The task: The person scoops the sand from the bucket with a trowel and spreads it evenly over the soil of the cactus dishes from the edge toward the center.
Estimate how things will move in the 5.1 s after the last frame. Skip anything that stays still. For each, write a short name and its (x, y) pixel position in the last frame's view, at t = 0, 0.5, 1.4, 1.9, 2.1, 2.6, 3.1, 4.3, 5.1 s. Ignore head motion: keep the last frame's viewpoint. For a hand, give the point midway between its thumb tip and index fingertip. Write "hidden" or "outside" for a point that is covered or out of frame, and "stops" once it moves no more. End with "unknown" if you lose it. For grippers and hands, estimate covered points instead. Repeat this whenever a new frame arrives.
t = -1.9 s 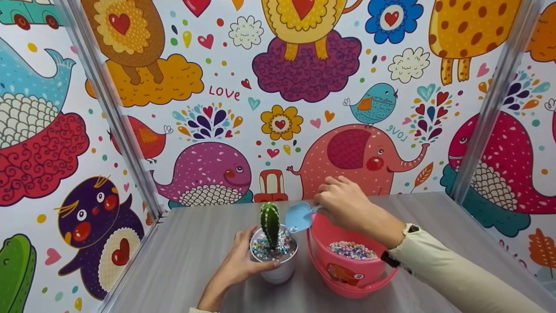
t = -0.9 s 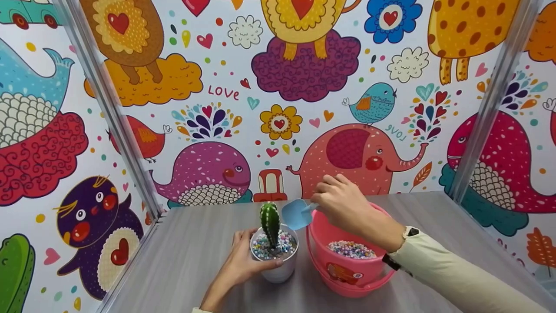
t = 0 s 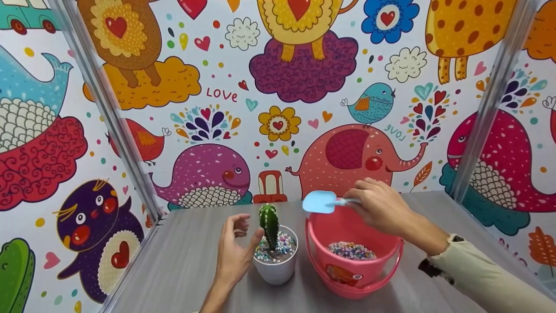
light blue plastic trowel: (326, 203) (348, 213) (354, 239) (351, 242) (351, 242) (352, 248) (348, 250) (345, 239) (349, 231)
left hand: (255, 226) (288, 238) (318, 231) stops
right hand: (345, 210) (367, 217) (362, 233) (360, 235) (359, 235) (360, 248) (358, 251) (363, 241) (370, 234)

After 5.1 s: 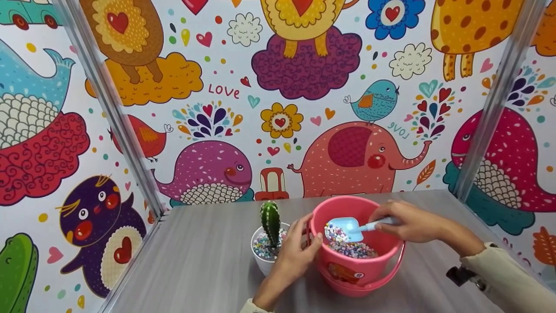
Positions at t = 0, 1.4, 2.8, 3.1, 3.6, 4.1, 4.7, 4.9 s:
light blue plastic trowel: (351, 229) (337, 219) (311, 219) (308, 219) (307, 219) (306, 222) (304, 225) (303, 226)
left hand: (318, 227) (264, 216) (270, 246) stops
right hand: (372, 233) (359, 226) (330, 222) (325, 222) (322, 222) (321, 224) (319, 226) (318, 226)

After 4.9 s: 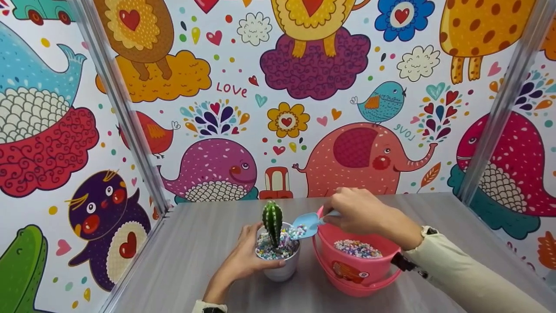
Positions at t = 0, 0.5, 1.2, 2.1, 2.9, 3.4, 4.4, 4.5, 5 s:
light blue plastic trowel: (309, 224) (308, 219) (306, 224) (312, 213) (355, 230) (363, 240) (357, 246) (358, 247) (353, 247)
left hand: (274, 244) (274, 244) (274, 245) (259, 216) (302, 232) (324, 229) stops
right hand: (324, 225) (320, 221) (318, 224) (328, 218) (371, 232) (372, 237) (365, 244) (365, 246) (366, 254)

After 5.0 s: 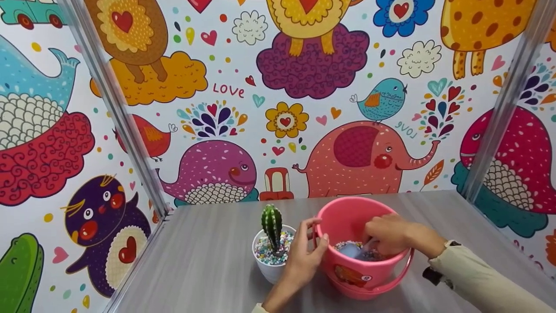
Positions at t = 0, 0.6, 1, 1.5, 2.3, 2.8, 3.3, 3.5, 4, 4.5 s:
light blue plastic trowel: (355, 250) (351, 244) (353, 236) (354, 233) (346, 224) (332, 219) (322, 212) (320, 215) (314, 221) (313, 224)
left hand: (325, 230) (324, 230) (324, 230) (325, 230) (303, 224) (262, 220) (274, 245) (275, 249) stops
right hand: (368, 256) (366, 247) (370, 241) (373, 238) (367, 231) (353, 227) (342, 218) (339, 219) (329, 225) (329, 226)

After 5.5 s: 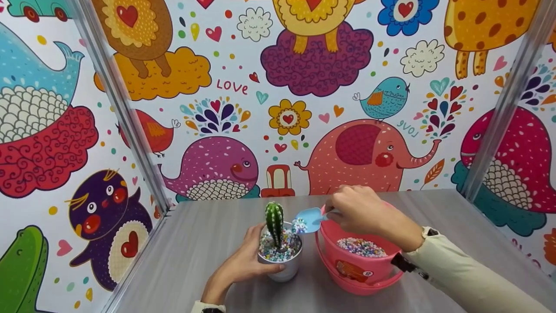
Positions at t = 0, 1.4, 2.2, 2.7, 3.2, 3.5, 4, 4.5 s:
light blue plastic trowel: (313, 219) (309, 225) (309, 213) (307, 216) (309, 210) (324, 206) (353, 211) (359, 236)
left hand: (276, 247) (280, 243) (280, 243) (280, 243) (279, 243) (270, 228) (259, 215) (319, 246)
right hand: (326, 221) (324, 225) (324, 215) (323, 218) (324, 212) (340, 211) (371, 219) (370, 238)

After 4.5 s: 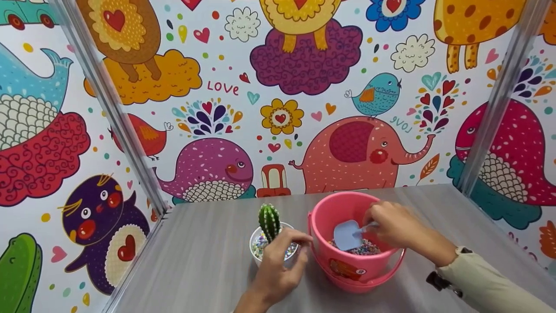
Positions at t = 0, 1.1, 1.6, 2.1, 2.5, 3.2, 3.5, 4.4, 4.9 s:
light blue plastic trowel: (352, 234) (349, 243) (347, 243) (345, 239) (349, 225) (352, 222) (347, 220) (320, 215) (315, 214)
left hand: (310, 246) (323, 227) (323, 226) (323, 226) (321, 227) (314, 220) (287, 213) (262, 229) (271, 245)
right hand: (363, 235) (358, 246) (355, 247) (354, 243) (364, 231) (371, 229) (366, 227) (338, 218) (331, 215)

